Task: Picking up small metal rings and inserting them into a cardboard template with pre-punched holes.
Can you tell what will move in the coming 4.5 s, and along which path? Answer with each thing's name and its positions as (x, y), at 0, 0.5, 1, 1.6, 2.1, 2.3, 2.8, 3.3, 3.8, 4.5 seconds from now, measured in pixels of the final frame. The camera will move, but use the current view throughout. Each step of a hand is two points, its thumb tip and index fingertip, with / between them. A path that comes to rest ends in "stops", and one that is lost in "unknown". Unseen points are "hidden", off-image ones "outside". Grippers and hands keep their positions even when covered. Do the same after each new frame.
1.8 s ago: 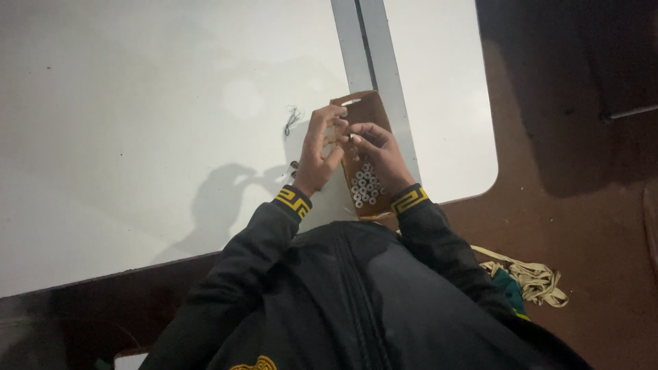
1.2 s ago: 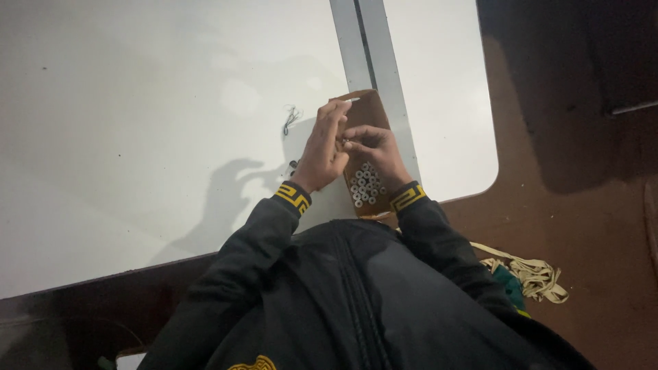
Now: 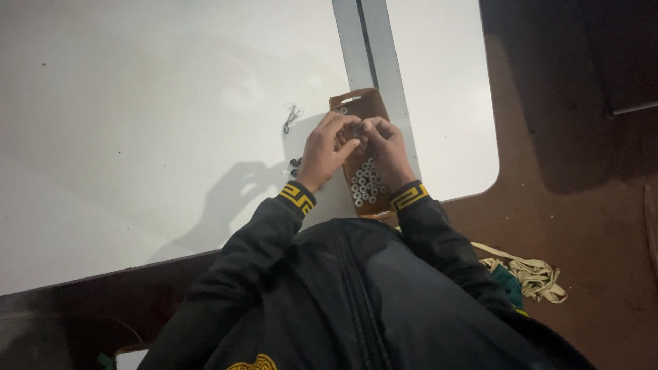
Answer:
small metal bobbin: (359, 128) (353, 126) (337, 118) (363, 137) (378, 139) (378, 140) (380, 143) (379, 137) (381, 136) hidden
left hand: (356, 138)/(360, 118) (355, 131)/(354, 117) (336, 121)/(336, 109) (360, 131)/(366, 134) (355, 163)/(360, 142) (354, 173)/(353, 167) (354, 183)/(356, 165) (364, 171)/(358, 165) (361, 178)/(355, 177) (374, 141)/(368, 136)
right hand: (363, 124)/(359, 129) (378, 114)/(374, 118) (397, 114)/(393, 112) (363, 138)/(358, 122) (376, 138)/(377, 131) (376, 139)/(378, 133) (381, 145)/(379, 136) (378, 143)/(377, 132) (382, 140)/(380, 130) (389, 135)/(369, 123)

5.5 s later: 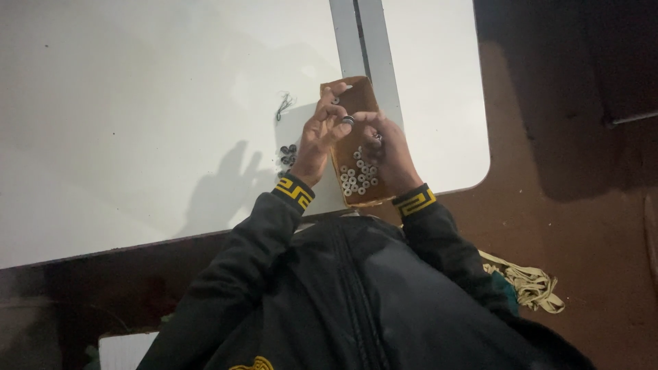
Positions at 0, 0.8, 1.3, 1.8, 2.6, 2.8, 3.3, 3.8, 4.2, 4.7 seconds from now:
small metal bobbin with dark thread: (347, 120) (358, 125) (348, 127) (346, 127) (335, 121) (325, 112) (319, 102) (336, 113) (340, 123) (348, 131)
left hand: (353, 123)/(347, 122) (356, 133)/(353, 118) (350, 131)/(349, 121) (349, 131)/(348, 122) (338, 122)/(338, 118) (329, 113)/(330, 112) (319, 103)/(325, 100) (343, 114)/(342, 113) (346, 124)/(342, 121) (344, 121)/(347, 119)
right hand: (375, 114)/(355, 118) (355, 127)/(355, 126) (360, 130)/(357, 123) (363, 129)/(345, 126) (380, 119)/(372, 127) (367, 127)/(362, 132) (343, 139)/(344, 147) (358, 145)/(349, 126) (352, 141)/(350, 121) (350, 136)/(348, 115)

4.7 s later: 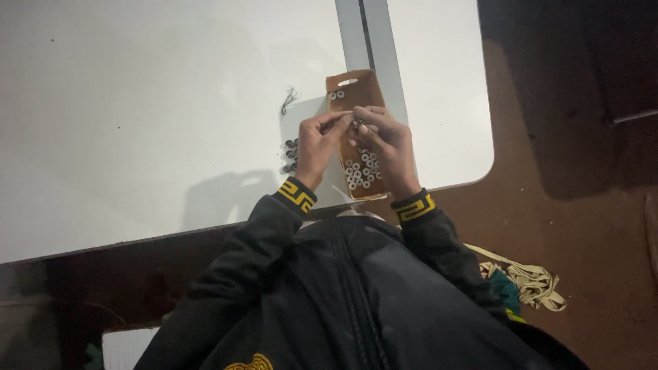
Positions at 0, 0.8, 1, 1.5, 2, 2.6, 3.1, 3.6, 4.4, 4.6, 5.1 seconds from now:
small metal bobbin with dark thread: (356, 122) (372, 115) (374, 109) (368, 112) (371, 104) (370, 98) (387, 88) (381, 89) (364, 108) (362, 108) (350, 106)
left hand: (352, 112)/(354, 110) (355, 125)/(362, 109) (356, 119)/(363, 114) (358, 108)/(371, 100) (344, 110)/(357, 96) (332, 102)/(343, 81) (323, 111)/(329, 104) (319, 103)/(331, 94) (357, 110)/(358, 103) (351, 111)/(354, 102) (331, 111)/(335, 100)
right hand: (358, 126)/(356, 106) (373, 120)/(373, 110) (375, 115)/(376, 106) (368, 116)/(370, 104) (370, 107)/(372, 98) (370, 103)/(371, 93) (385, 94)/(388, 82) (377, 93)/(381, 86) (365, 110)/(368, 104) (359, 107)/(363, 103) (353, 111)/(354, 107)

